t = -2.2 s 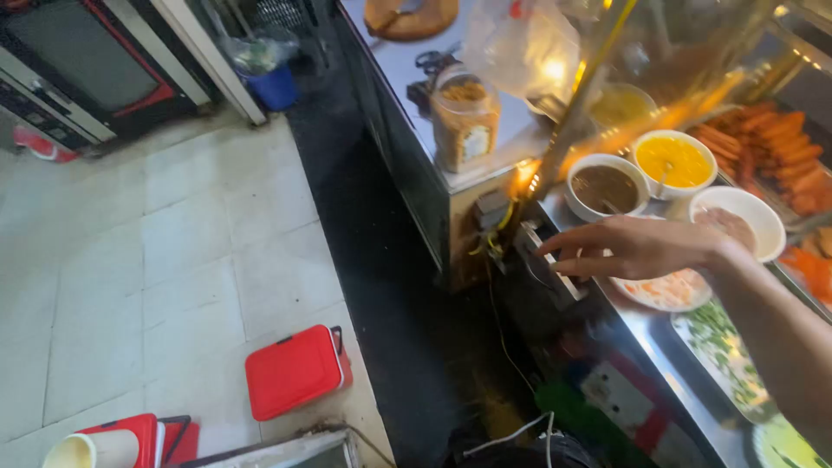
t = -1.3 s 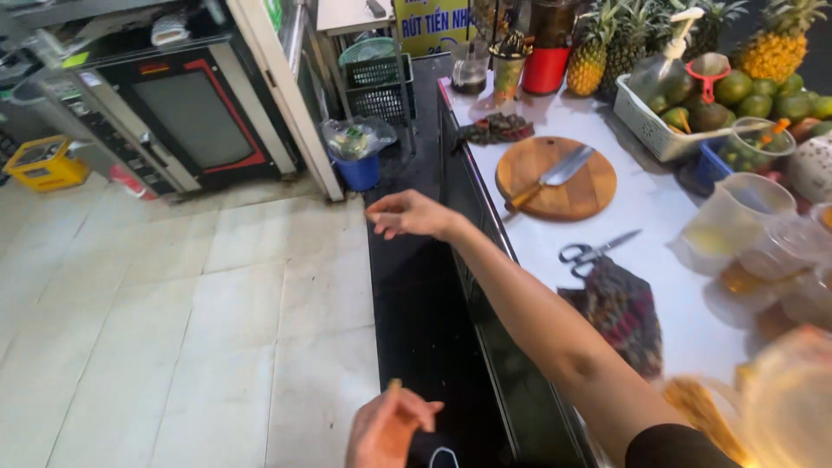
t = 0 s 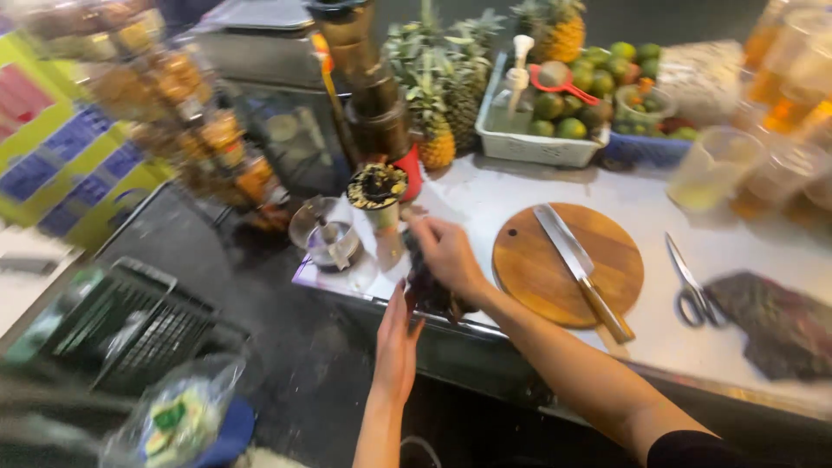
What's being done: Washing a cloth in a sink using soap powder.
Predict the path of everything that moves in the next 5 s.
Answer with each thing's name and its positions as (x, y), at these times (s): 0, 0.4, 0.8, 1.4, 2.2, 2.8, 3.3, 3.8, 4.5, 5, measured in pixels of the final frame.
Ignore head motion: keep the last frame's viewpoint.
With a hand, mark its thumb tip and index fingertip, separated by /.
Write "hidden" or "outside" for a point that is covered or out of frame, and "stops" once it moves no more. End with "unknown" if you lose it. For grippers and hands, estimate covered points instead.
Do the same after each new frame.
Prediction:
dark patterned cloth: (432, 279) (445, 281) (453, 264) (501, 296) (565, 266) (482, 242) (450, 254) (555, 315) (633, 295) (508, 279)
left hand: (400, 304)/(408, 286) (411, 248)/(420, 231) (437, 220)/(446, 184) (488, 282)/(519, 245) (542, 309)/(534, 268) (455, 224)/(479, 225) (405, 239)/(443, 228) (465, 318)/(492, 314) (498, 290)/(491, 263) (403, 320)/(433, 328)
right hand: (412, 225)/(415, 242) (452, 256)/(447, 240) (479, 297)/(478, 287) (516, 292)/(502, 272) (528, 262)/(532, 249) (450, 292)/(462, 255) (426, 269)/(442, 241) (563, 276)/(550, 277) (642, 276)/(638, 266) (530, 254)/(506, 262)

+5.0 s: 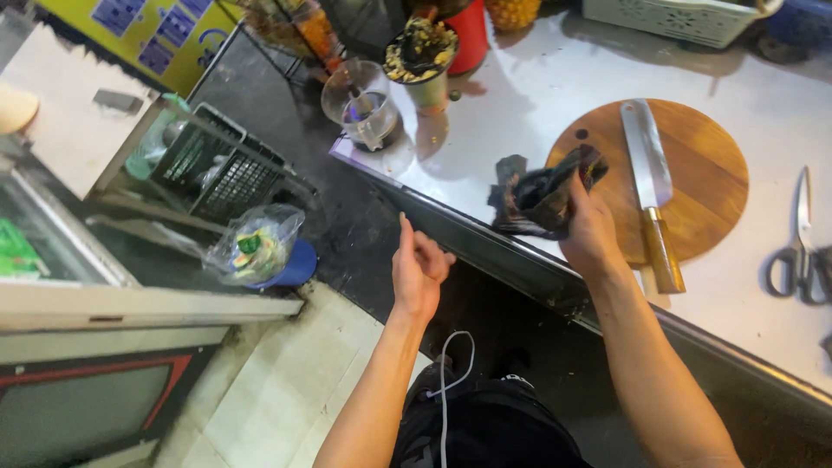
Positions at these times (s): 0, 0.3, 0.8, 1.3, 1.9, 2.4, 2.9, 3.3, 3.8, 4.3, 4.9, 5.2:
dark patterned cloth: (546, 195) (509, 207) (444, 226) (224, 188) (154, 89) (111, 12) outside outside outside outside stops
round metal drain stopper: hidden hidden hidden hidden hidden hidden hidden hidden hidden hidden outside (47, 82)
left hand: (403, 224)/(431, 239) (418, 227)/(429, 202) (368, 213)/(385, 206) (159, 191)/(176, 172) (117, 127)/(144, 120) (102, 5)/(107, 2) outside outside outside outside outside outside
right hand: (572, 174)/(541, 178) (553, 166)/(507, 145) (471, 184)/(435, 181) (243, 176)/(227, 187) (151, 76)/(147, 83) outside outside outside outside outside outside (19, 69)/(19, 72)

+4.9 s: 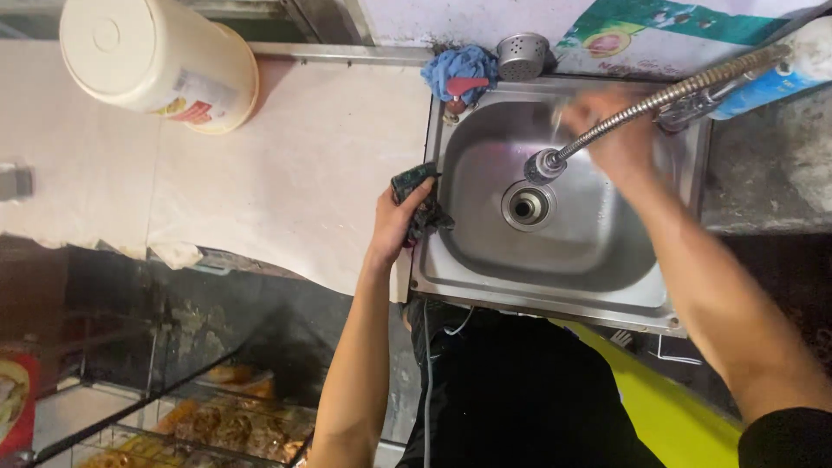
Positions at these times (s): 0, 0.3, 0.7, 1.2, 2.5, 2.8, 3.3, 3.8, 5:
dark patterned cloth: (420, 199) (421, 192) (429, 187) (514, 182) (495, 198) (501, 183) (506, 155) (478, 195) (471, 199)
round metal drain stopper: (567, 117) (529, 203) (522, 202) (529, 205) stops
left hand: (427, 182)/(429, 186) (426, 177)/(427, 179) (429, 172)/(428, 176) (495, 167)/(481, 162) (473, 190)/(469, 182) (479, 180)/(469, 171) (415, 181)/(397, 155) (419, 179)/(398, 151) (422, 178)/(400, 150)
right hand: (565, 121)/(572, 121) (534, 196)/(544, 190) (522, 211)/(528, 196) (631, 139)/(679, 103) (502, 203)/(490, 181) (511, 162)/(524, 165) (501, 156)/(509, 146) (494, 202)/(489, 180) (501, 209)/(494, 186)

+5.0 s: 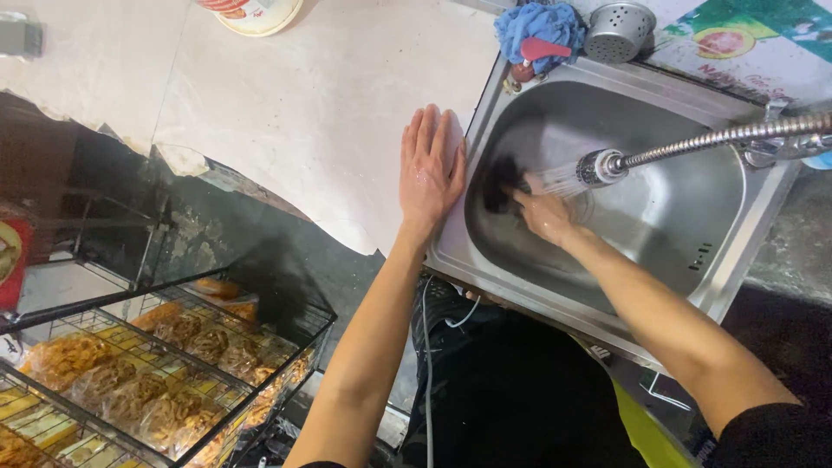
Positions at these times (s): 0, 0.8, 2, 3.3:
dark patterned cloth: (503, 183) (559, 173) (543, 195) (534, 186)
left hand: (460, 148)/(445, 110) (460, 148)/(446, 111) (463, 150)/(450, 111) (473, 163)/(472, 138)
right hand: (528, 200)/(529, 175) (569, 131)/(562, 152) (573, 178)/(567, 169) (758, 164)/(771, 152)

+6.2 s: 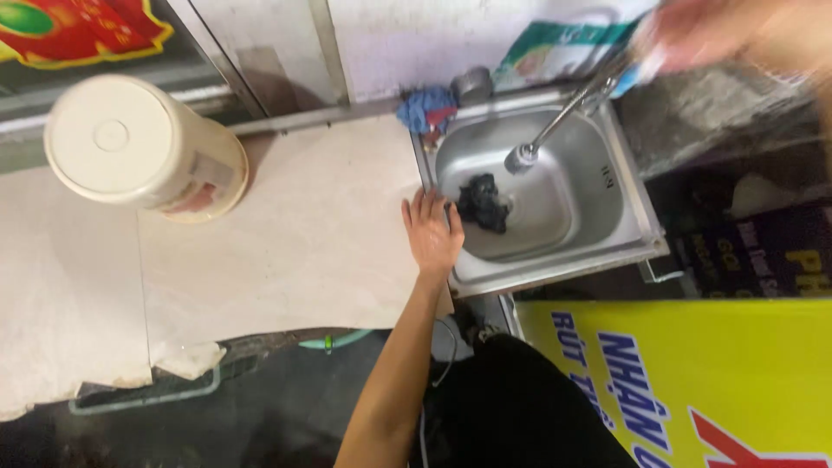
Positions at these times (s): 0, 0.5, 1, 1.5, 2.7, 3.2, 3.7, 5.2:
dark patterned cloth: (482, 203) (482, 203) (481, 207) (467, 211) (512, 222) (483, 188) (456, 206) (461, 210)
left hand: (452, 206)/(445, 198) (462, 199)/(452, 190) stops
right hand: (608, 49)/(590, 43) (499, 188)/(499, 185) (481, 189)/(482, 188) (479, 197)/(478, 196) (508, 215)/(506, 204) (487, 180)/(480, 169) (476, 229)/(463, 227) (482, 211)/(463, 201)

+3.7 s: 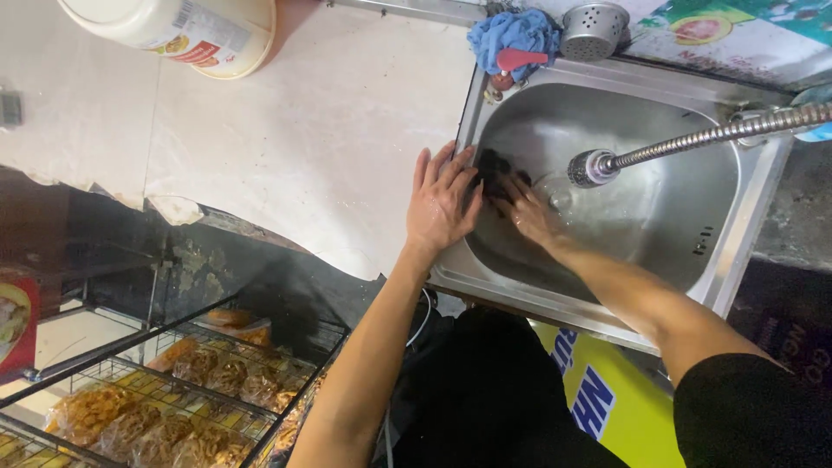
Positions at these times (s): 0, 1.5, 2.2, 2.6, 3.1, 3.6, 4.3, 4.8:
dark patterned cloth: (498, 175) (500, 183) (540, 211) (516, 162) (527, 189) (547, 232) (526, 194) hidden
left hand: (478, 190)/(476, 172) (477, 189)/(476, 171) (479, 190)/(476, 174) (477, 187)/(476, 171) (477, 187)/(475, 170) (476, 194)/(476, 172) (484, 200)/(474, 168) (188, 220)/(202, 192)
right hand: (504, 213)/(493, 202) (521, 197)/(509, 174) (538, 183)/(563, 204) (511, 188)/(513, 164) (532, 148)/(529, 152) (558, 200)/(575, 225) (544, 203)/(563, 206) (423, 197)/(432, 175)

